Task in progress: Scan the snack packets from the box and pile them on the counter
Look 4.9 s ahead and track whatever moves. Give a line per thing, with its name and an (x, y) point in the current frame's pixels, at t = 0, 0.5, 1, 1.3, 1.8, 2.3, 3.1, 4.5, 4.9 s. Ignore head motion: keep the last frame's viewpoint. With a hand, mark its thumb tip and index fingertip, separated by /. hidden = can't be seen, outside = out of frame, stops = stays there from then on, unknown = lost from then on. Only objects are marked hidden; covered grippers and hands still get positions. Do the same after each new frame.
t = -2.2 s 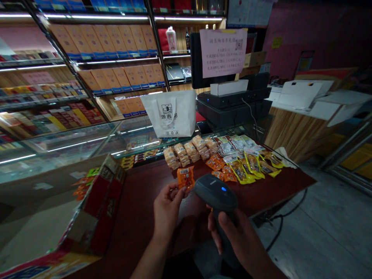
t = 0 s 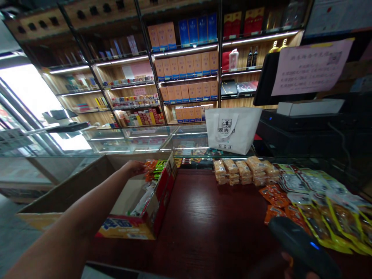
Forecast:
handheld barcode scanner: hidden hidden (319, 255) outside outside (358, 269) (291, 243) hidden hidden
orange snack packet: (274, 214) (274, 214) (274, 214) (274, 214) (275, 208) (263, 203) (235, 192) (149, 168) (150, 172)

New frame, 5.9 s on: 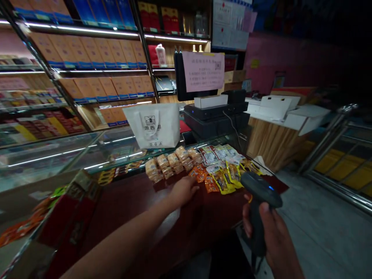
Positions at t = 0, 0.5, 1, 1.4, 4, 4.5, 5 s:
handheld barcode scanner: (260, 200) (257, 202) (235, 200) (222, 211) hidden (206, 210) (234, 206)
orange snack packet: (210, 184) (201, 196) (196, 204) (181, 202) outside (2, 241) (2, 241)
left hand: (198, 188)/(199, 183) (198, 208)/(202, 201) (195, 213)/(188, 209) (184, 209)/(177, 208) (9, 206)/(6, 206) (21, 180)/(16, 179) (196, 193)/(199, 179)
right hand: (260, 201)/(246, 198) (257, 203)/(244, 200) (235, 203)/(226, 201) (220, 214)/(214, 215) unknown

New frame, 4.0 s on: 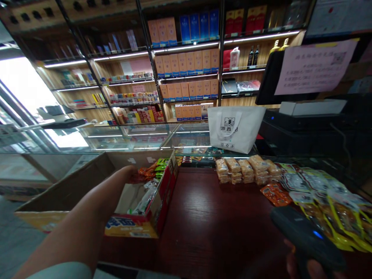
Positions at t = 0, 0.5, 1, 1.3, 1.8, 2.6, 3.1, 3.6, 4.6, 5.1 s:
handheld barcode scanner: hidden (323, 244) outside outside (362, 252) (309, 213) (263, 199) (260, 198) (264, 206) (262, 205)
orange snack packet: (276, 195) (276, 195) (276, 195) (278, 193) (253, 214) (240, 183) (234, 181) (233, 181) (136, 148) (138, 173)
left hand: (145, 156)/(143, 155) (156, 143)/(153, 142) (274, 209)/(279, 194) (275, 202)/(281, 197) (250, 219)/(248, 209) (239, 189)/(234, 190) (234, 187)/(228, 189) (234, 188)/(228, 189) (135, 149)/(132, 150) (143, 156)/(142, 157)

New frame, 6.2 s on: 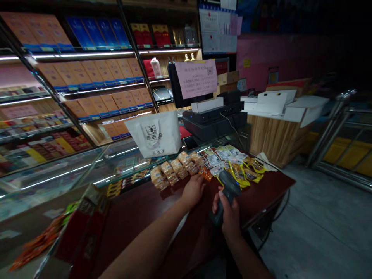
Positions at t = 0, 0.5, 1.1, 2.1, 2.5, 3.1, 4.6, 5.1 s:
handheld barcode scanner: (227, 191) (231, 193) (208, 192) (186, 196) (186, 197) (192, 199) (191, 191) (192, 190)
orange snack packet: (206, 175) (193, 191) (174, 198) (166, 190) (167, 191) (126, 203) hidden hidden
left hand: (204, 185)/(206, 180) (192, 201)/(196, 192) (177, 201)/(171, 201) (168, 195)/(164, 198) (168, 195)/(164, 199) (127, 210)/(127, 215) (121, 177)/(120, 168) unknown
right hand: (219, 191)/(220, 188) (224, 194)/(223, 192) (200, 195)/(201, 193) (182, 202)/(182, 204) (182, 201)/(182, 204) (185, 204)/(188, 204) (187, 193)/(187, 196) (188, 192)/(188, 194)

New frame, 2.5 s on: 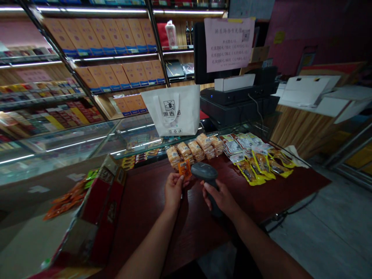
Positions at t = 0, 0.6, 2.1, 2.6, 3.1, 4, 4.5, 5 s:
handheld barcode scanner: (207, 179) (211, 182) (212, 174) (212, 173) (211, 174) (205, 178) (201, 185) (202, 185)
orange snack packet: (184, 170) (147, 178) hidden hidden hidden hidden hidden hidden
clear-wrapped pale pastry packet: (173, 153) (173, 153) (173, 153) (171, 153) (170, 153) (167, 171) stops
left hand: (185, 174)/(179, 177) (149, 184)/(147, 189) (141, 149)/(137, 140) unknown
right hand: (204, 183)/(201, 185) (206, 187)/(205, 186) (209, 176)/(206, 178) (209, 175)/(206, 177) (208, 176)/(206, 177) (203, 184)/(200, 184) (202, 189)/(201, 196) (203, 189)/(201, 194)

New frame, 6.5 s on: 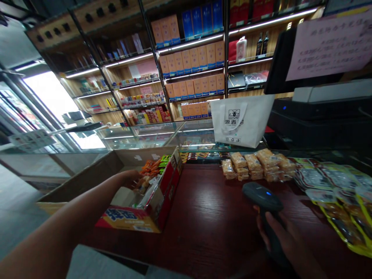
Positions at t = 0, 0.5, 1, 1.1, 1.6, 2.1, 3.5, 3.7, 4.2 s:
handheld barcode scanner: (264, 205) (264, 202) (270, 198) (270, 196) (269, 197) (270, 196) (263, 204) stops
clear-wrapped pale pastry packet: (227, 166) (227, 166) (229, 162) (229, 162) (228, 173) (254, 206) (221, 175) (219, 175) (150, 150)
left hand: (147, 180)/(144, 177) (165, 139)/(163, 135) (232, 174)/(229, 156) (231, 174)/(229, 156) (237, 184)/(223, 166) (253, 198)/(245, 184) (216, 174)/(208, 173) (215, 173)/(208, 173) (143, 149)/(135, 145)
right hand: (262, 210)/(255, 209) (263, 208)/(257, 215) (271, 202)/(261, 203) (271, 200)/(261, 202) (267, 201)/(259, 202) (258, 206)/(261, 203) (264, 211)/(259, 218) (265, 211)/(256, 215) (262, 213)/(252, 211)

